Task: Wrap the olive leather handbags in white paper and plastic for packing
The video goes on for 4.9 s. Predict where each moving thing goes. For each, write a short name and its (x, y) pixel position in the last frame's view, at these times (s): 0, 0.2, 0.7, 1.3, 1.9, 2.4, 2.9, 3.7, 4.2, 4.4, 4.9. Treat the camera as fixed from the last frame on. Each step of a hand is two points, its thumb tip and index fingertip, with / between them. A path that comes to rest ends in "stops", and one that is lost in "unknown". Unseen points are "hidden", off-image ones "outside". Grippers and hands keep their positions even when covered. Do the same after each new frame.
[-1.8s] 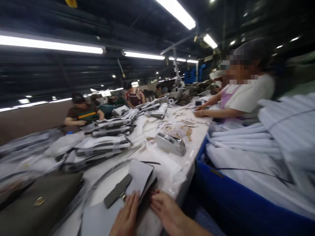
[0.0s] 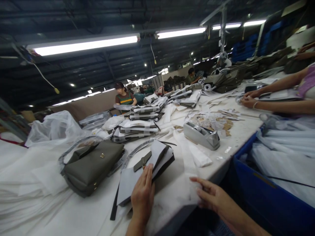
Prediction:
olive handbag covered in white paper: (144, 172) (144, 172) (142, 171) (143, 169) (159, 175) (160, 177) (160, 177) (156, 181) stops
translucent plastic strip: (188, 167) (185, 188) (181, 177) (185, 183) (171, 163) (171, 152) (168, 151) (156, 149) (154, 146) (152, 146) (158, 151)
left hand: (148, 182)/(151, 166) (147, 182)/(150, 166) (146, 182)/(147, 165) (146, 179)/(149, 162) (174, 185)/(177, 173) (175, 185)/(177, 174) (176, 185)/(177, 175) (166, 196)/(172, 183) stops
right hand: (197, 189)/(190, 179) (195, 210)/(188, 192) (171, 182)/(172, 163) (173, 173)/(170, 163) (174, 156)/(173, 159) (157, 154)/(159, 150) (158, 153)/(159, 150) (154, 144)/(156, 144) (149, 137)/(151, 138) (151, 138)/(152, 140) (163, 143)/(161, 145)

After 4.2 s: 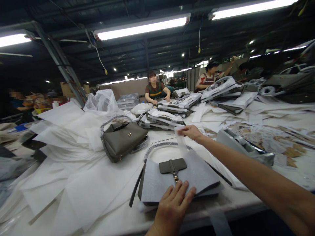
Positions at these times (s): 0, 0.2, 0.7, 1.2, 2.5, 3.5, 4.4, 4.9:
translucent plastic strip: (182, 142) (182, 143) (191, 150) (179, 137) (189, 141) (199, 171) (202, 180) (202, 179)
left hand: (186, 199)/(195, 189) (186, 197)/(195, 188) (186, 199)/(195, 188) (186, 198)/(195, 188) (186, 195)/(193, 186) (188, 197)/(193, 186) (182, 192)/(202, 179) (190, 193)/(201, 182)
right hand: (177, 131)/(177, 133) (180, 134)/(179, 135) (193, 143)/(190, 144) (172, 121)/(175, 124) (186, 135)/(185, 136) (215, 184)/(198, 180) (213, 193)/(199, 187) (228, 205)/(219, 193)

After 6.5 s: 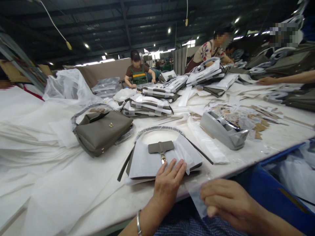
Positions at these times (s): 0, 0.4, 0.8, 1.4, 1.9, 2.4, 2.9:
left hand: (182, 174)/(187, 164) (182, 174)/(186, 165) (182, 175)/(187, 165) (182, 175)/(188, 165) (182, 177)/(190, 168) (183, 177)/(190, 169) (184, 179)/(187, 172)
right hand: (205, 201)/(199, 200) (176, 148)/(173, 146) (209, 183)/(203, 174) (195, 175)/(188, 173) (208, 196)/(194, 189) (209, 203)/(194, 197) (202, 169)/(187, 168)

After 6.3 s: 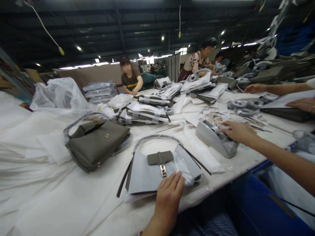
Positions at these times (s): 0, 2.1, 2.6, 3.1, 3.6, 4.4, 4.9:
white folded foam pad: (179, 105) (179, 105) (179, 105) (172, 128) (158, 173) (160, 172) (161, 174)

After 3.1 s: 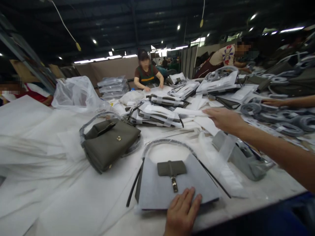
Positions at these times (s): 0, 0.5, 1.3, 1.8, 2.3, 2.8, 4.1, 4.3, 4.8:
olive handbag covered in white paper: (175, 183) (172, 185) (173, 190) (173, 187) (175, 187) (173, 185) (163, 178) stops
white folded foam pad: (186, 136) (169, 186) (171, 186) (173, 189) (175, 186) (166, 184) (151, 175) stops
translucent plastic strip: hidden hidden hidden hidden hidden hidden (212, 228) (204, 216) (202, 207)
left hand: (196, 208)/(201, 198) (197, 209)/(201, 199) (191, 217)/(197, 209) (173, 203)/(186, 188) (179, 207)/(187, 190) (175, 199)/(186, 185) (162, 188)/(166, 171) (161, 188)/(166, 171) (161, 187)/(163, 171)

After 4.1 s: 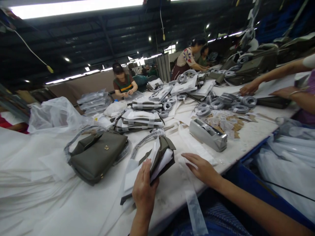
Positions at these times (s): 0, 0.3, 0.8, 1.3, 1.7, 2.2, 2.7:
olive handbag covered in white paper: (149, 167) (149, 165) (149, 165) (157, 169) (158, 173) stops
white folded foam pad: (140, 169) (141, 168) (140, 169) (154, 170) (158, 172) (160, 179) (157, 177)
translucent plastic strip: (191, 193) (190, 191) (187, 184) (192, 183) (166, 138) (160, 139) (173, 164)
left hand: (151, 177)/(149, 161) (150, 177)/(149, 160) (149, 176)/(147, 161) (157, 182)/(166, 166) (165, 182)/(171, 172) (169, 189)/(173, 177) (167, 185)/(171, 173)
right hand: (189, 164)/(182, 156) (171, 150)/(169, 148) (171, 148)/(169, 140) (187, 148)/(182, 148) (162, 138)/(162, 134) (155, 132)/(156, 132) (180, 165)/(172, 165)

